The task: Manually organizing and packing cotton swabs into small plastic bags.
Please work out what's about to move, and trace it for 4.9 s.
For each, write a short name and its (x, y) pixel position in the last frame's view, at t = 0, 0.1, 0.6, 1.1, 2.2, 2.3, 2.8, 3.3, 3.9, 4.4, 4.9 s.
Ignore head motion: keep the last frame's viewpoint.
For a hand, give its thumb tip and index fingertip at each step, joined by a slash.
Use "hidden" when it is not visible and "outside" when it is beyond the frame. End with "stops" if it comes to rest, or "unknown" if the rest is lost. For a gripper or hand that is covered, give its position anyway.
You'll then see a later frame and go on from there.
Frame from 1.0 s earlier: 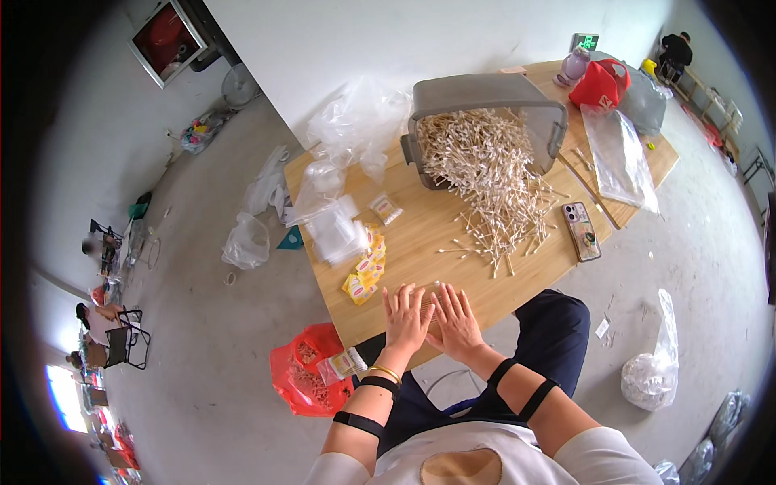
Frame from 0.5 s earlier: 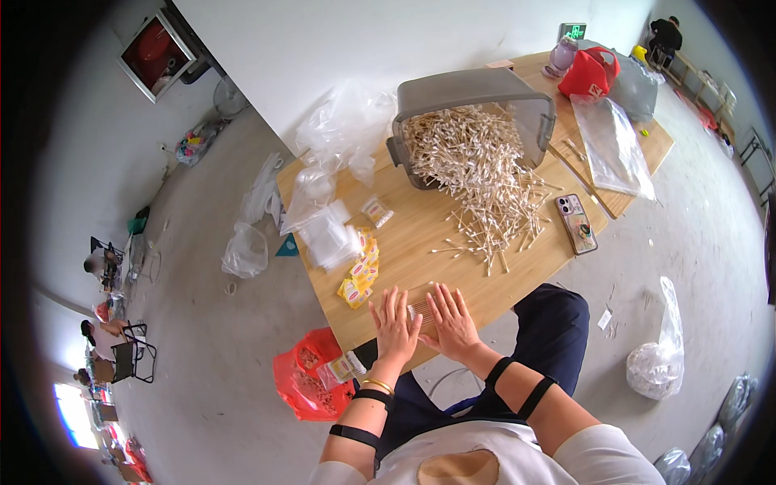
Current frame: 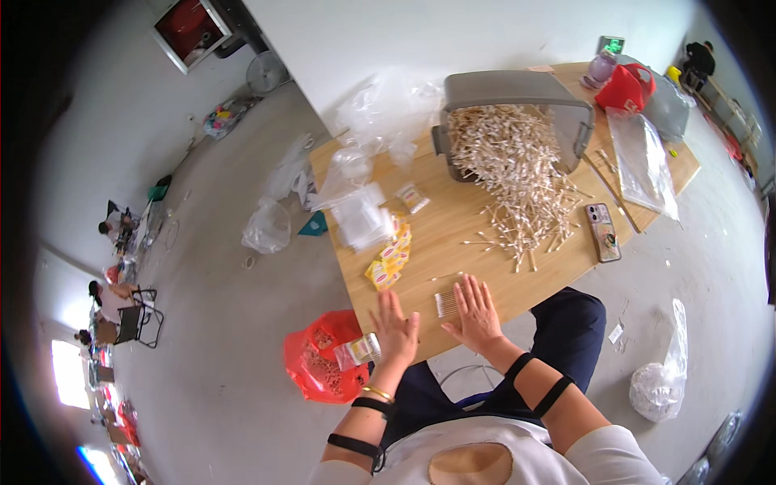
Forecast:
small clear plastic bag with yellow label: (356, 352) (356, 352) (365, 349) (361, 350) (351, 355) (353, 354) (338, 355) (321, 366) (328, 391) (374, 434) (400, 455)
small bunch of cotton swabs: (447, 304) (440, 309) (390, 340) (381, 345) (380, 345) (382, 344) (362, 348) (341, 357) (370, 352) (388, 357) (410, 364)
left hand: (417, 316)/(389, 293) (362, 330)/(336, 316) (347, 332)/(363, 346) (340, 336)/(361, 344) (368, 345)/(367, 343) (371, 343)/(370, 341) (371, 344)/(370, 342) (350, 351)/(349, 347) (364, 355)/(358, 329) (404, 354)/(402, 346) (407, 359)/(404, 344)
right hand: (444, 325)/(459, 284) (431, 336)/(442, 294) (398, 353)/(395, 320) (383, 365)/(385, 323) (388, 347)/(384, 332) (388, 345)/(385, 332) (387, 356)/(376, 350) (360, 357)/(356, 353) (378, 337)/(379, 331) (404, 362)/(390, 351) (416, 346)/(412, 333)

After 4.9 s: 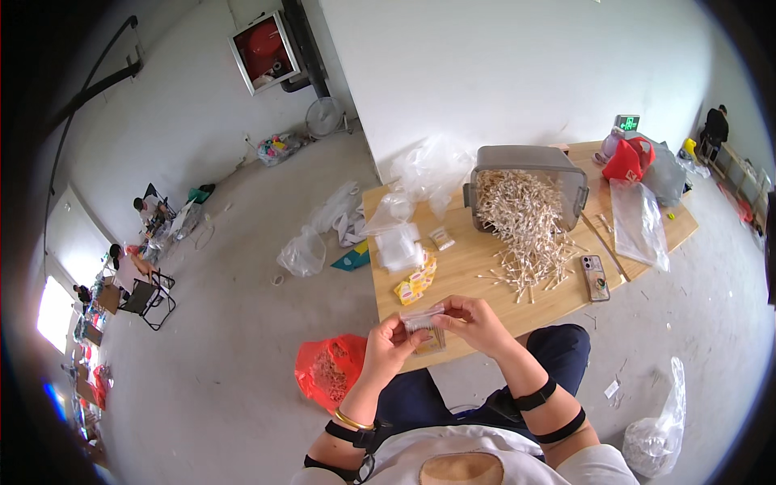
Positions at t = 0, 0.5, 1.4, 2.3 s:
small clear plastic bag with yellow label: (423, 330) (427, 328) (431, 328) (439, 339)
left hand: (424, 330)/(424, 320) (414, 318)/(415, 313) (426, 319)/(423, 315) (442, 332)/(430, 334)
right hand: (433, 319)/(431, 313) (439, 309)/(434, 307) (440, 314)/(442, 312) (446, 334)/(460, 335)

